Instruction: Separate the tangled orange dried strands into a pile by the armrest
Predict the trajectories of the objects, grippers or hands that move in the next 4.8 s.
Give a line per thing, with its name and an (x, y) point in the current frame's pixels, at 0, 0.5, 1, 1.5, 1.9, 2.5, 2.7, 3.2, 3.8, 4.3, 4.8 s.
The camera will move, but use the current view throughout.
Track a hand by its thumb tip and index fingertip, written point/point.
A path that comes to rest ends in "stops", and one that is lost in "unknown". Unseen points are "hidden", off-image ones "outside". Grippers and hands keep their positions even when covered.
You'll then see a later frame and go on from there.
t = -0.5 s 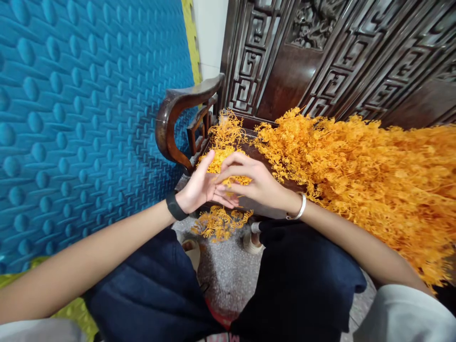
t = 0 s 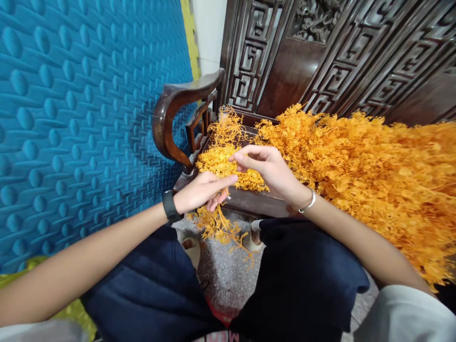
sparse orange branching sprig: (218, 220) (219, 246) (216, 256) (218, 237) (222, 236) (223, 238) (225, 235) (211, 229) (222, 229) (221, 224) (215, 219)
left hand: (239, 179)/(223, 207) (245, 205)/(229, 235) (255, 231)/(237, 253) (248, 220)/(233, 231) (249, 213)/(227, 225) (245, 203)/(224, 226) (243, 199)/(225, 224) (237, 194)/(219, 218) (245, 194)/(236, 216) (239, 180)/(235, 199) (235, 178)/(230, 193)
right hand: (234, 159)/(233, 165) (261, 138)/(257, 143) (252, 164)/(252, 162) (241, 171)/(234, 170) (236, 204)/(230, 201) (240, 206)/(228, 196) (237, 201)/(228, 193) (244, 170)/(240, 164) (256, 168)/(254, 166) (243, 168)/(237, 168) (236, 172)/(237, 168)

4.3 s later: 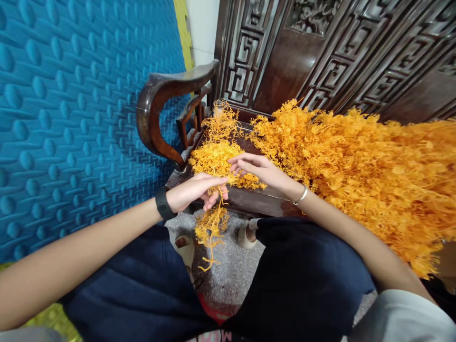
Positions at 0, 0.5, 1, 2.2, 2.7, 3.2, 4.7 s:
sparse orange branching sprig: (212, 224) (206, 219) (199, 232) (224, 225) (222, 228) (207, 221) (210, 225)
left hand: (231, 178)/(227, 198) (227, 176)/(222, 192) (222, 188)/(219, 207) (223, 174)/(232, 197) (238, 192)/(233, 192) (231, 173)/(227, 184) (216, 170)/(215, 188)
right hand: (236, 166)/(230, 166) (229, 170)/(229, 166) (257, 151)/(262, 149) (222, 200)/(217, 197) (230, 183)/(228, 171) (233, 161)/(248, 153) (255, 166)/(255, 167)

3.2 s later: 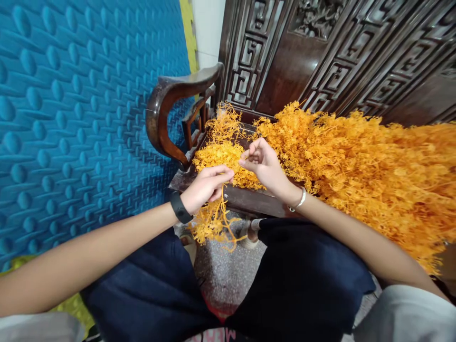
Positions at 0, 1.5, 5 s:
left hand: (236, 172)/(232, 183) (222, 169)/(221, 187) unknown
right hand: (238, 161)/(253, 154) (257, 166)/(257, 168) (323, 93)/(316, 77)

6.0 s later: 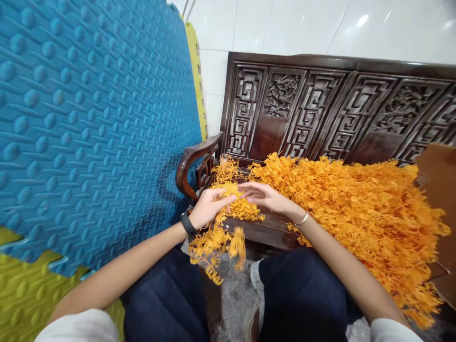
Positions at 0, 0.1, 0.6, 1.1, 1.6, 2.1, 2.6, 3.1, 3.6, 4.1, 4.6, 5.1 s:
bushy orange branching sprig: (216, 239) (208, 248) (207, 244) (217, 232) (217, 230) (219, 235) (219, 232) (217, 230) (219, 234) (218, 233) (219, 247) (217, 233)
left hand: (237, 197)/(233, 204) (236, 204)/(231, 213) (235, 205)/(229, 210) (234, 199)/(232, 202) (235, 194)/(233, 201) (237, 204)/(234, 211) (229, 206)/(231, 208) (231, 203)/(233, 206) (234, 206)/(234, 213) (230, 199)/(231, 205) (237, 214)/(238, 222) (232, 205)/(232, 211)
right hand: (247, 203)/(236, 190) (243, 195)/(234, 185) (238, 201)/(234, 192) (233, 199)/(237, 198) (233, 190)/(236, 192) (245, 176)/(244, 179) (245, 198)/(249, 197) (234, 196)/(233, 196) (232, 198)/(235, 198) (231, 193)/(232, 192) (253, 187)/(254, 186) (247, 199)/(247, 199)

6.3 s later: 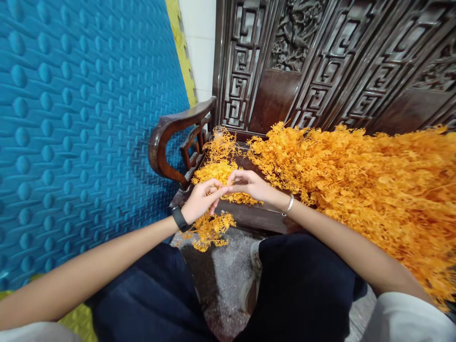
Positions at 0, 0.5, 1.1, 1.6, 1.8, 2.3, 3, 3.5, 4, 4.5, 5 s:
bushy orange branching sprig: (212, 226) (210, 227) (205, 235) (210, 224) (213, 223) (213, 223) (204, 204) (199, 168) (207, 153) (216, 135) (206, 105)
left hand: (228, 189)/(223, 194) (226, 190)/(222, 200) (218, 202)/(220, 213) (212, 185)/(221, 186) (217, 184)/(226, 183) (220, 178)/(226, 192) (219, 180)/(220, 170) (203, 136)/(203, 119) (218, 101)/(214, 90) (232, 69)/(232, 65) outside
right hand: (227, 189)/(229, 188) (233, 184)/(234, 183) (253, 185)/(252, 184) (226, 191)/(227, 190) (213, 213)/(214, 196) (215, 200)/(221, 199) (225, 176)/(229, 160) (235, 165)/(236, 162) (210, 187)/(211, 183) (196, 188)/(199, 189) (194, 183)/(196, 183)

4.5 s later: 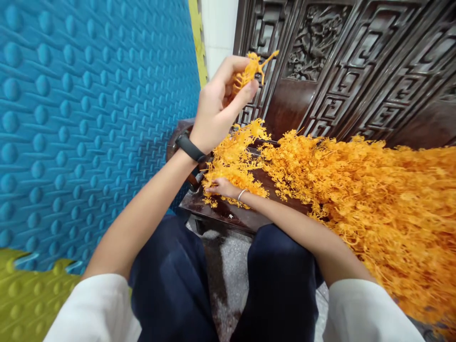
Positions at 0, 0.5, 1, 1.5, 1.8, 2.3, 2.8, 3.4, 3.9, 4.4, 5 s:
bushy orange branching sprig: (235, 141) (230, 113) (220, 116) (219, 264) (220, 271) (216, 257) (219, 242) (237, 223) (229, 229) (214, 230) (218, 225)
left hand: (258, 81)/(258, 77) outside unknown
right hand: (206, 190)/(209, 191) (205, 185)/(206, 185) (208, 187)/(205, 185) (201, 203)/(199, 203) (211, 198)/(212, 201) (229, 206)/(221, 205) (236, 189)/(230, 192) (257, 184)/(257, 180) (248, 183)/(253, 183) (238, 193)/(239, 188) (242, 175)/(250, 176)

